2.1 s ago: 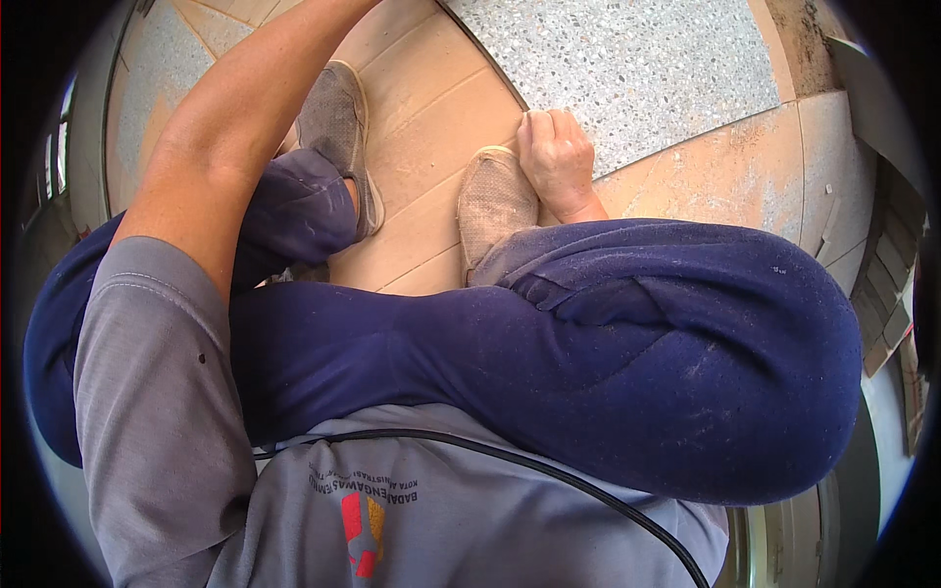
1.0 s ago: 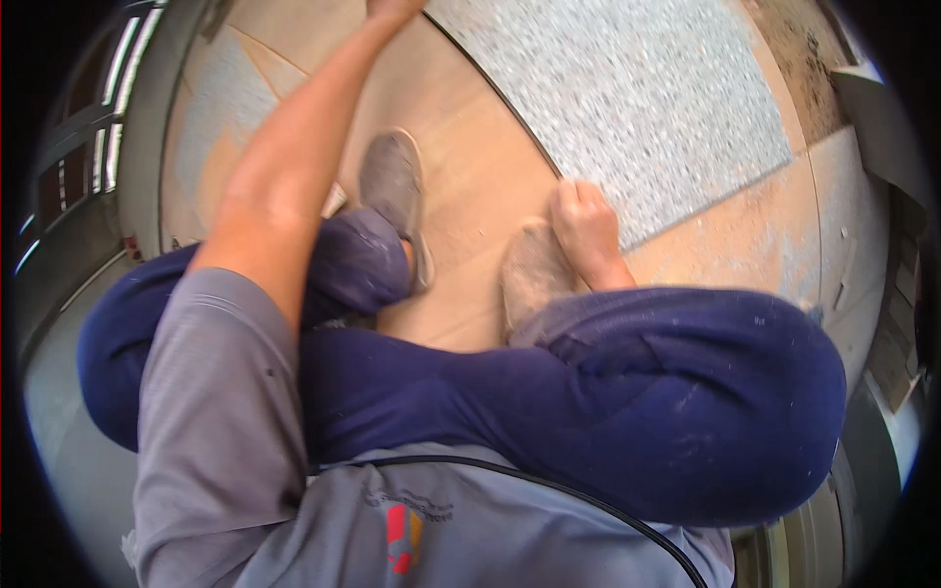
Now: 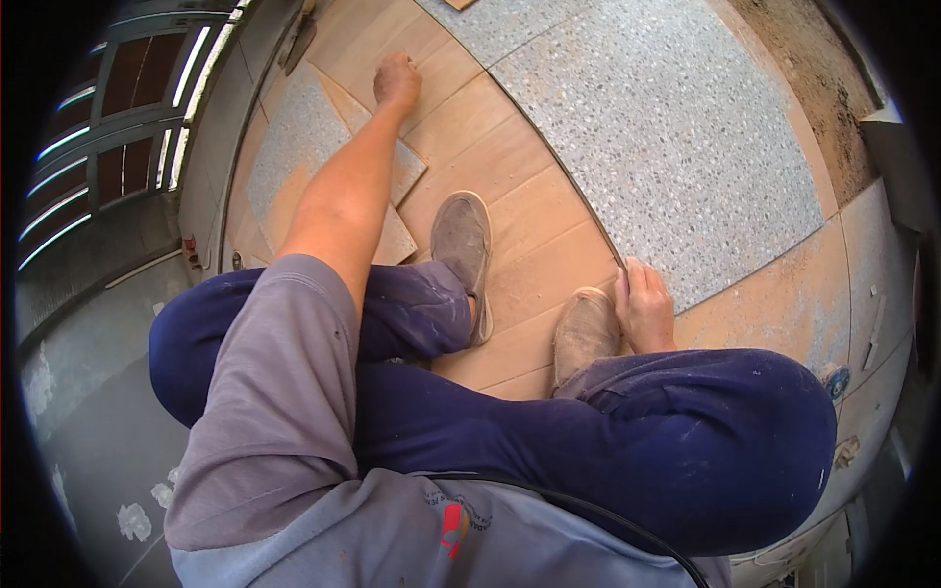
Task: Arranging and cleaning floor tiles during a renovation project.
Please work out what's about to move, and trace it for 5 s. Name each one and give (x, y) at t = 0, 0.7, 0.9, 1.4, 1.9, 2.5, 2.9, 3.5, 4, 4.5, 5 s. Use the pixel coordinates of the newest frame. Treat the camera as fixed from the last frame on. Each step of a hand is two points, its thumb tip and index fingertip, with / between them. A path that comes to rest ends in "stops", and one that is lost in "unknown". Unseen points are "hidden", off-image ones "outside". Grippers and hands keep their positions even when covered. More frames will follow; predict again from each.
clean grey speckled tile: (669, 125) (671, 129) (671, 129) (679, 128) (673, 136) (671, 129) (667, 146) (664, 146) (662, 144) (675, 181) (648, 213)
left hand: (416, 63)/(414, 65) (470, 56)/(469, 60) (469, 65)/(471, 66) (492, 78)/(491, 64) (498, 81)/(499, 68) (503, 88)/(500, 74) (494, 38)/(498, 36) (530, 48)/(524, 44) (523, 46)/(523, 43) (522, 40)/(517, 38) (537, 34)/(529, 31)
right hand: (622, 274)/(631, 262) (647, 241)/(653, 228) stops

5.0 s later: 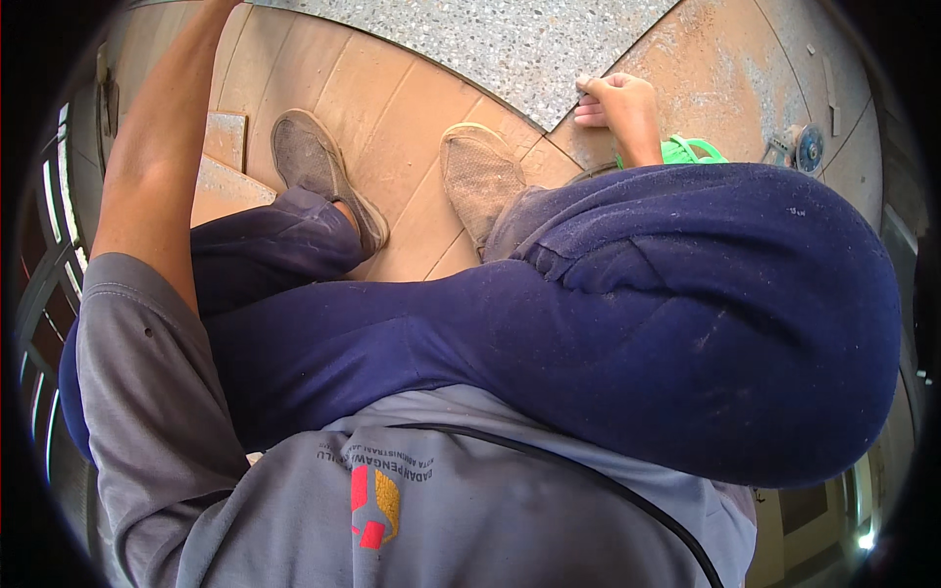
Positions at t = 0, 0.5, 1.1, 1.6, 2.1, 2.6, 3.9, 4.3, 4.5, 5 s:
clean grey speckled tile: (485, 26) (493, 28) (495, 31) (501, 31) (479, 27) (460, 25) (488, 34) outside outside outside
right hand: (584, 81)/(590, 93) (579, 82)/(586, 91) (579, 84)/(583, 92) (578, 82)/(582, 91) (581, 83)/(582, 93) (576, 80)/(576, 90) (589, 86)/(588, 92) (599, 66)/(600, 74) (594, 62)/(596, 72) (591, 64)/(593, 75)

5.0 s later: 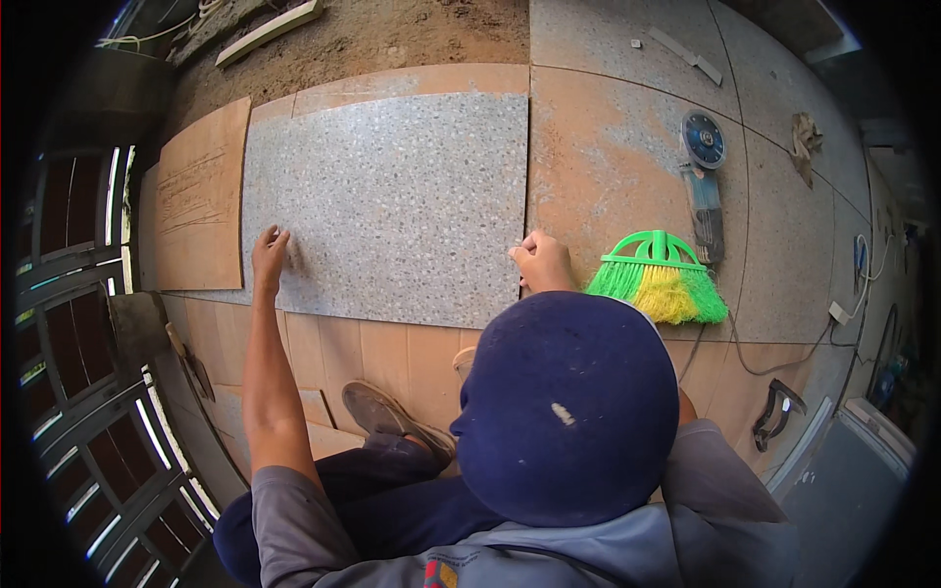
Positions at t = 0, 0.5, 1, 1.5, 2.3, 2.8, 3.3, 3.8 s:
clean grey speckled tile: (400, 206) (403, 203) (405, 206) (403, 202) (413, 212) (416, 213) (432, 228) (412, 211)

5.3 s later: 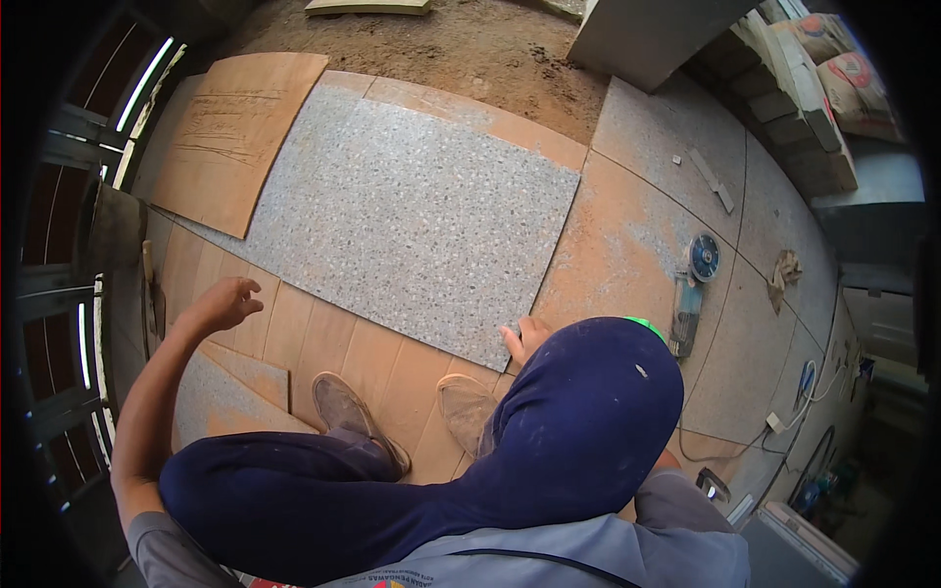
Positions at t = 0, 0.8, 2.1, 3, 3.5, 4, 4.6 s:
left hand: (256, 308)/(253, 291) (269, 312)/(265, 300) (242, 380)/(238, 377) (340, 359)/(339, 353) (357, 353)/(358, 347) (356, 364)/(357, 357) (356, 363)/(359, 358)
right hand: (505, 333)/(522, 328) (489, 315)/(500, 312) (453, 263)/(464, 259) (445, 317)/(455, 312) (452, 313)/(463, 310) (443, 331)/(455, 328) (436, 343)/(446, 338)

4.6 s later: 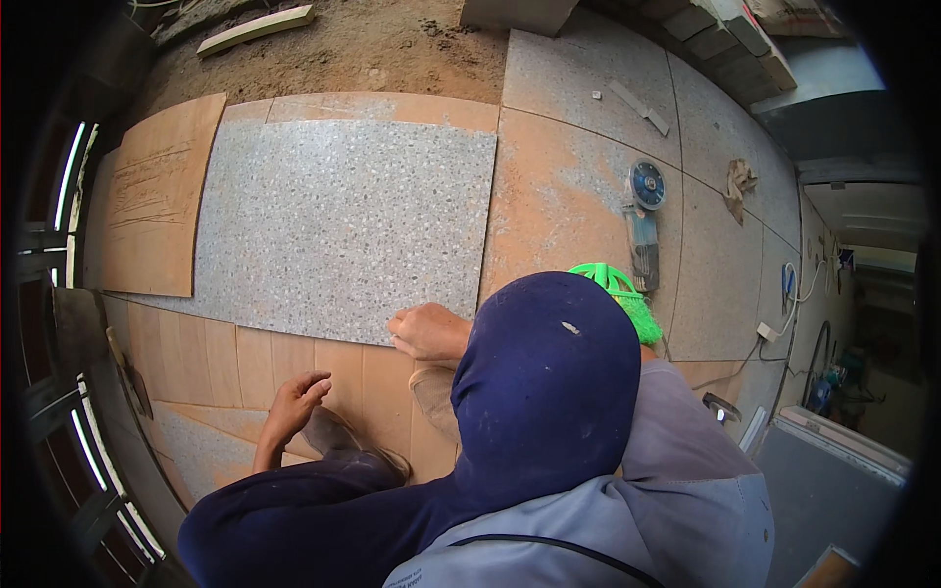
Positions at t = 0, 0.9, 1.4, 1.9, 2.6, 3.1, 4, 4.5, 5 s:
speckled tile with orange dust: (209, 456) (209, 456) (209, 456) (209, 456) (254, 492) (251, 490) (226, 472) (207, 460) (208, 430)
left hand: (326, 381)/(329, 375) (324, 382)/(329, 380) (290, 419)/(297, 421) (342, 511)/(351, 504) (335, 517)/(337, 506) (329, 497)/(330, 483) (300, 483)/(300, 461) (280, 471)/(281, 444) (258, 506)/(257, 481)
right hand: (396, 340)/(405, 332) (390, 337)/(399, 331) (413, 292)/(420, 287) (342, 248)/(352, 235) (382, 321)/(385, 305) (383, 306)/(387, 293) (254, 391)/(285, 371) (239, 427)/(246, 425) (225, 413)/(227, 404)

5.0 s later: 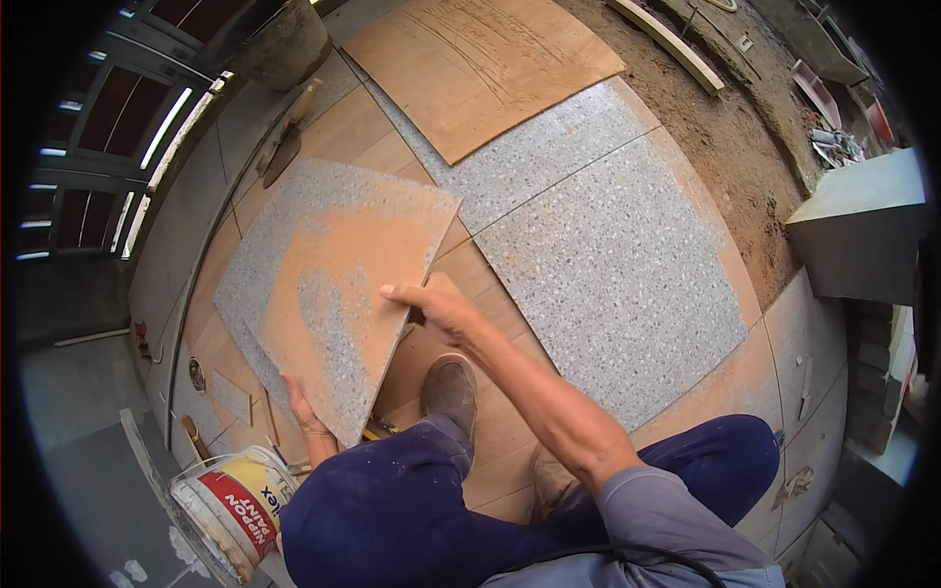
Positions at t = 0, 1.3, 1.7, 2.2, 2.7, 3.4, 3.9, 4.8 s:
speckled tile with orange dust: (346, 279) (502, 167) (499, 168) (503, 166) (492, 161) (507, 168) stops
green and yellow broom head: hidden (707, 470) (707, 470) (707, 470) (705, 481) (701, 498) (719, 504) (461, 244)
left hand: (289, 365)/(309, 342) (416, 201)/(451, 195) (400, 200)/(430, 193) (406, 190)/(425, 194) (411, 190)/(398, 233) (572, 121)/(526, 109) (429, 155)/(391, 166) (341, 187)/(335, 209)
right hand: (389, 290)/(385, 277) (608, 181)/(604, 193) (588, 191)/(590, 222) (589, 188)/(588, 226) (767, 273)/(770, 300) (691, 483)/(705, 478) (691, 499)/(706, 488) (470, 232)/(472, 221)

